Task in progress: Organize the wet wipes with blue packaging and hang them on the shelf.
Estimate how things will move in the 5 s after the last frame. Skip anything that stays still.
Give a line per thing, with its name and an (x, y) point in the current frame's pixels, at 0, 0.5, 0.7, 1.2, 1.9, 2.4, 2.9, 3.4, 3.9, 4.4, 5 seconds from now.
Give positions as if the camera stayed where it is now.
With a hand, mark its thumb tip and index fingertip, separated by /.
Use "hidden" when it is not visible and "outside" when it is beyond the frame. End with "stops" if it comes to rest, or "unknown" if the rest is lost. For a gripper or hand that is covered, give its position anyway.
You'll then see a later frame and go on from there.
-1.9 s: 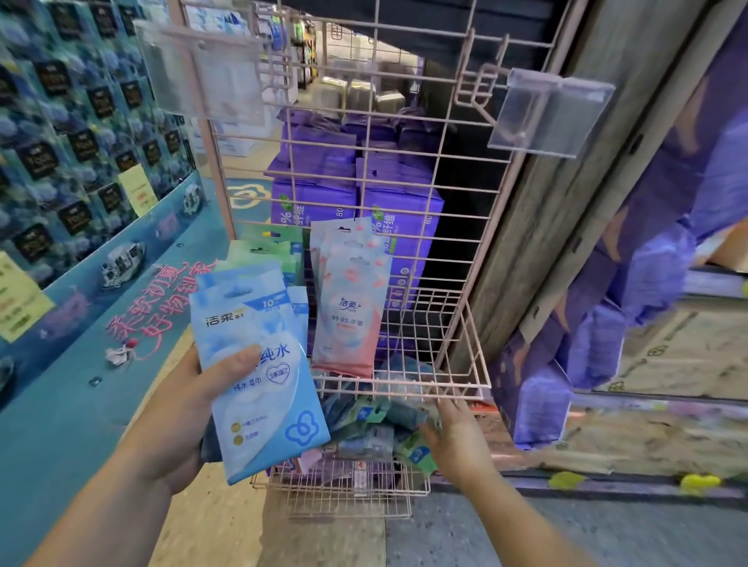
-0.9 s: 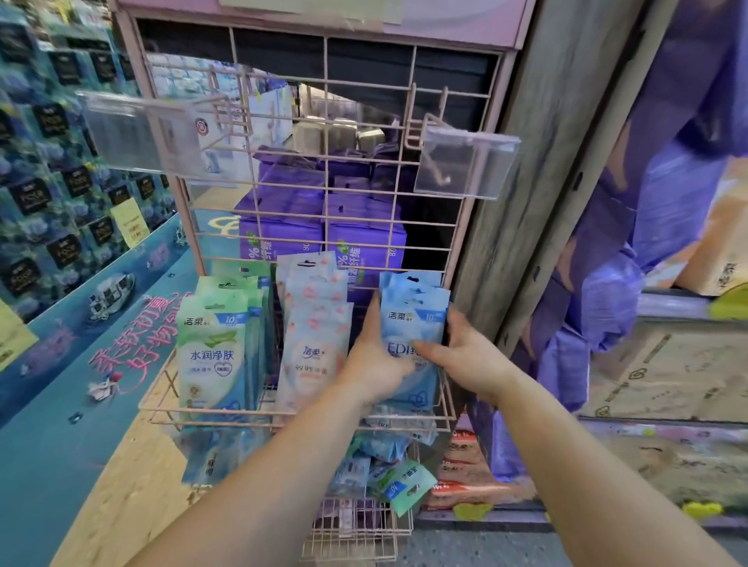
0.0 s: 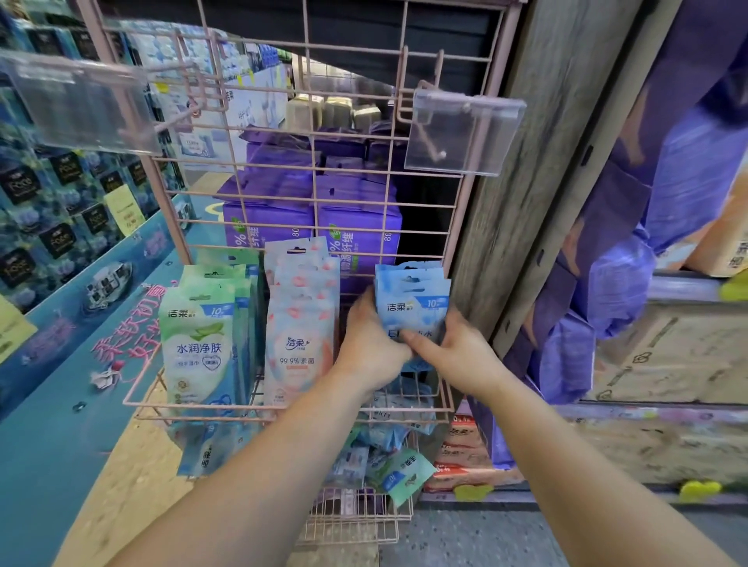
stack of blue EDI wet wipe packs: (413, 316) (412, 314) (410, 319) (398, 335) stops
green aloe wet wipe pack: (331, 442) (331, 442) (331, 442) (331, 442) (317, 457) (330, 523) (291, 511) (323, 509) (179, 379) (195, 347) (213, 352)
green aloe wet wipe pack: (402, 474) (402, 474) (402, 474) (402, 474) (402, 474) (402, 474) (382, 469) (386, 514) (195, 279) (196, 286) (220, 293)
left hand: (420, 350)/(403, 293) (406, 350)/(386, 323) (395, 341)/(376, 312) (313, 478)/(326, 458) (300, 488)/(305, 455) (325, 554)/(336, 462) (301, 533)/(305, 498) (320, 528)/(356, 487) (185, 375)/(173, 316) (187, 382)/(178, 344) (185, 396)/(183, 308)
right hand: (406, 330)/(420, 305) (420, 332)/(433, 302) (452, 345)/(466, 328) (362, 489)/(364, 462) (332, 435)/(356, 432) (359, 546)/(339, 504) (409, 478)/(397, 471) (391, 421)/(387, 434) (196, 382)/(207, 323) (200, 361)/(214, 322) (183, 397)/(221, 319)

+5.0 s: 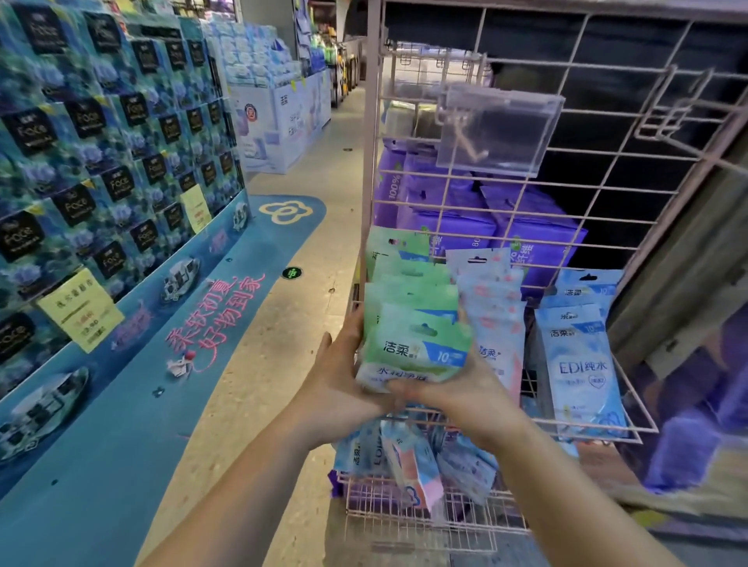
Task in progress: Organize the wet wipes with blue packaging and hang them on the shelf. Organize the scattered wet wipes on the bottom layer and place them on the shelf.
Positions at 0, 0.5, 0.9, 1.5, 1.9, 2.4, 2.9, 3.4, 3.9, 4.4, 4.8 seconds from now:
green aloe wet wipe pack: (413, 357) (400, 348) (399, 354) (395, 356) (397, 357) (403, 369) stops
green aloe wet wipe pack: (411, 299) (408, 293) (404, 304) (399, 300) (391, 304) (383, 300) hidden hidden hidden hidden hidden
blue EDI wet wipe pack: (360, 450) (360, 450) (360, 450) (360, 450) (360, 450) (360, 450) (360, 450) (361, 444) (410, 564) (419, 549) (416, 544)
pink and pale blue wet wipe pack: (467, 468) (467, 468) (467, 468) (467, 468) (467, 468) (467, 468) (467, 468) (467, 468) (467, 468) (476, 475) (508, 473)
left hand: (410, 399)/(380, 312) (419, 380)/(405, 323) (407, 379)/(358, 277) (411, 386)/(396, 319) (410, 398)/(396, 338) (353, 468)/(309, 419) (365, 452)/(360, 459) (341, 452)/(344, 455) (366, 510)/(367, 518) (438, 550)/(420, 531) (436, 531)/(416, 520)
right hand: (399, 399)/(415, 325) (387, 350)/(449, 276) (390, 344)/(445, 273) (384, 336)/(397, 304) (394, 376)/(397, 332) (449, 516)/(452, 510) (475, 508)/(487, 497) (469, 497)/(470, 460) (420, 565)/(416, 515) (491, 513)/(497, 475) (529, 475)/(520, 480)

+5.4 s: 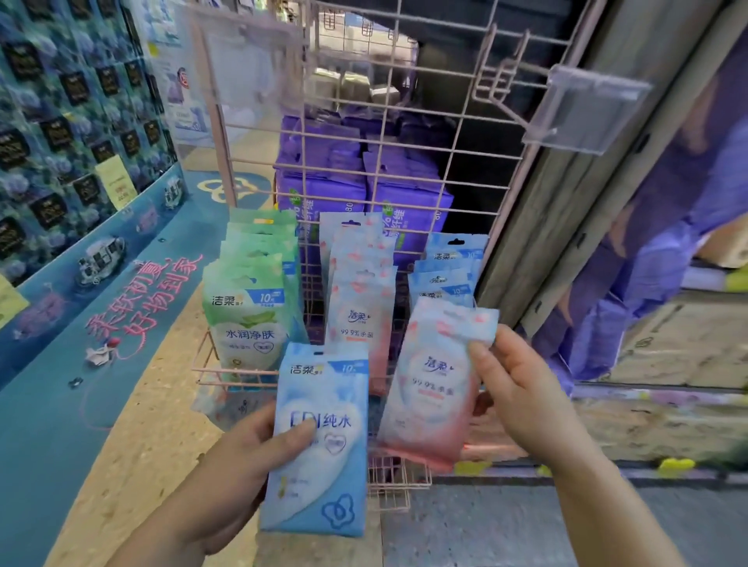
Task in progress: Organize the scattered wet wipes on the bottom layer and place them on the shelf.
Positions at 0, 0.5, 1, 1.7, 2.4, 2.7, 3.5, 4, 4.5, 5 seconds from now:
blue EDI wet wipe pack: (318, 438) (471, 331) (459, 324) stops
pink and pale blue wet wipe pack: (437, 381) (569, 365) (398, 295) (362, 310) (357, 329) stops
pink and pale blue wet wipe pack: (228, 406) (228, 406) (228, 406) (228, 406) (228, 406) (228, 406) (228, 409) (253, 461) (393, 483) (411, 482)
small pink and blue wipe packet: (307, 420) (307, 420) (307, 420) (307, 420) (307, 420) (307, 420) (307, 420) (307, 420) (292, 414) (276, 420)
left hand: (334, 439)/(336, 416) (460, 342)/(447, 324) (356, 324)/(335, 289) (348, 330)/(329, 300) (240, 342)/(210, 291) (243, 343)/(204, 266) (240, 399)/(210, 373) (236, 476)/(233, 461) (362, 435)/(365, 392) (248, 428)/(262, 400)
right hand: (472, 345)/(453, 334) (613, 323)/(599, 340) (427, 263)/(423, 275) (357, 328)/(376, 270) (281, 351)/(307, 289) (273, 334)/(287, 264) (258, 478)/(244, 478) (254, 488)/(263, 430) (379, 509)/(381, 482) (394, 515)/(396, 490)

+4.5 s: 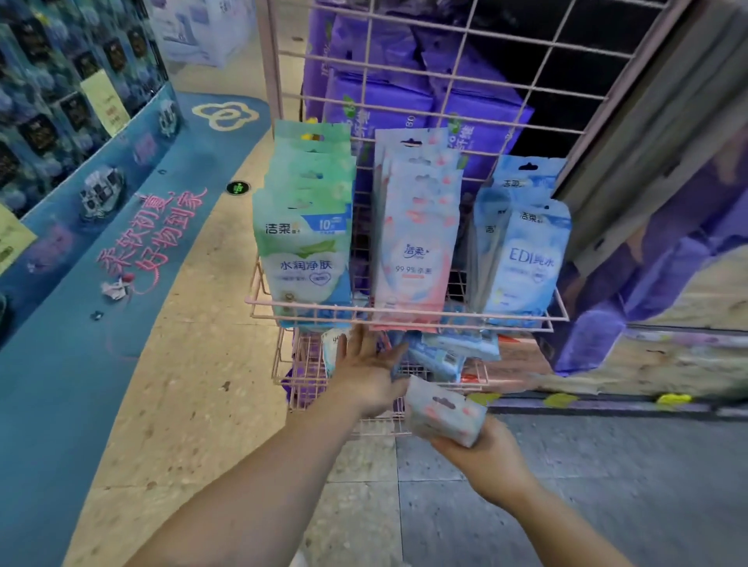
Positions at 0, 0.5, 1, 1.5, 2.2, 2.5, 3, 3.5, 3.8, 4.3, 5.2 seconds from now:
pink and pale blue wet wipe pack: (443, 414) (458, 413) (494, 415) (481, 386) (561, 317) (584, 311) (590, 288) (444, 240) (423, 239) (424, 237) (416, 264)
blue EDI wet wipe pack: hidden (389, 354) (390, 347) (408, 382) (470, 275) (455, 242) (569, 242) (569, 242) (569, 242) (569, 242) (525, 251)
small pink and blue wipe packet: (337, 348) (314, 353) (298, 346) stops
left hand: (406, 369)/(406, 329) (293, 361)/(304, 334) (420, 377)/(398, 359) (351, 389)/(377, 391) (482, 342)/(462, 314) (448, 269)/(451, 252) (504, 262)/(483, 224) (426, 264)/(363, 209) (437, 265)/(409, 242) (431, 267)/(417, 216) (533, 286)/(524, 255)
right hand: (429, 437)/(434, 413) (443, 443)/(445, 420) (473, 452)/(469, 415) (469, 422)/(463, 394) (564, 346)/(502, 302) (592, 333)/(529, 298) (565, 306)/(572, 283) (442, 246)/(458, 228) (435, 282)/(457, 223) (432, 273)/(436, 207) (528, 284)/(528, 226)

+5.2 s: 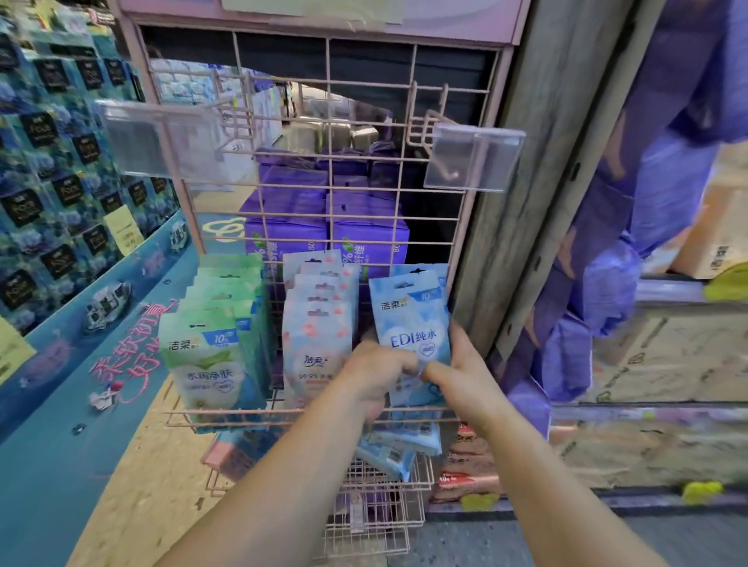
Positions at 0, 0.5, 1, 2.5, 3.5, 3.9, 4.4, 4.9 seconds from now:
blue EDI wet wipe pack: (414, 345) (421, 357) stops
small pink and blue wipe packet: (234, 454) (234, 454) (234, 454) (287, 456) (288, 454) (303, 460) (307, 442) (329, 437)
small blue EDI wipe packet: (409, 437) (409, 437) (409, 437) (409, 437) (409, 437) (392, 425) (312, 490) (255, 483)
left hand: (424, 377)/(422, 347) (424, 372)/(409, 318) (430, 388)/(379, 323) (316, 507)/(321, 469) (285, 435)/(259, 441) (290, 453)/(282, 444) (290, 469)/(294, 461) (246, 472)/(247, 476)
right hand: (420, 375)/(420, 322) (422, 356)/(426, 325) (475, 368)/(473, 357) (319, 475)/(309, 473) (304, 477)/(315, 445) (395, 436)/(411, 408) (333, 457)/(327, 487) (308, 438)/(320, 431)

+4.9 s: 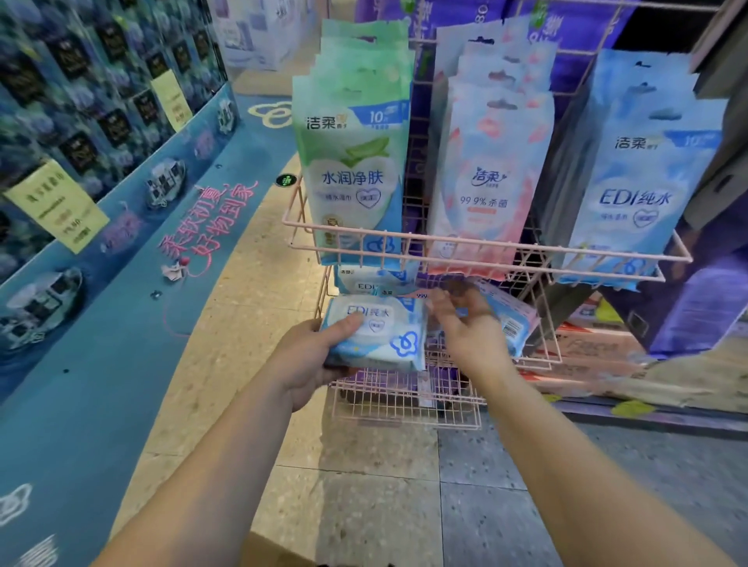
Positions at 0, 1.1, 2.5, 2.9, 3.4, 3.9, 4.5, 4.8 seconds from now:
small pink and blue wipe packet: (450, 298) (487, 309) (393, 317) (394, 317) (394, 321) (401, 323) (485, 322) (476, 321)
small blue EDI wipe packet: (374, 332) (371, 310) hidden hidden hidden hidden (357, 312) (377, 313)
small pink and blue wipe packet: (511, 316) (511, 316) (469, 311) (482, 302) (477, 317) (477, 290) stops
left hand: (365, 319)/(358, 327) (364, 315)/(349, 298) (378, 324)/(366, 307) (378, 325)/(368, 306) (378, 326)/(367, 309) (385, 324)/(375, 307) (445, 313)/(429, 299) (388, 325)/(360, 295)
right hand: (432, 294)/(440, 290) (482, 322)/(504, 293) (473, 304)/(481, 296) (467, 293)/(499, 296) (487, 336)/(502, 300) (501, 299)/(510, 277) (491, 336)/(502, 312) (471, 329)/(490, 312)

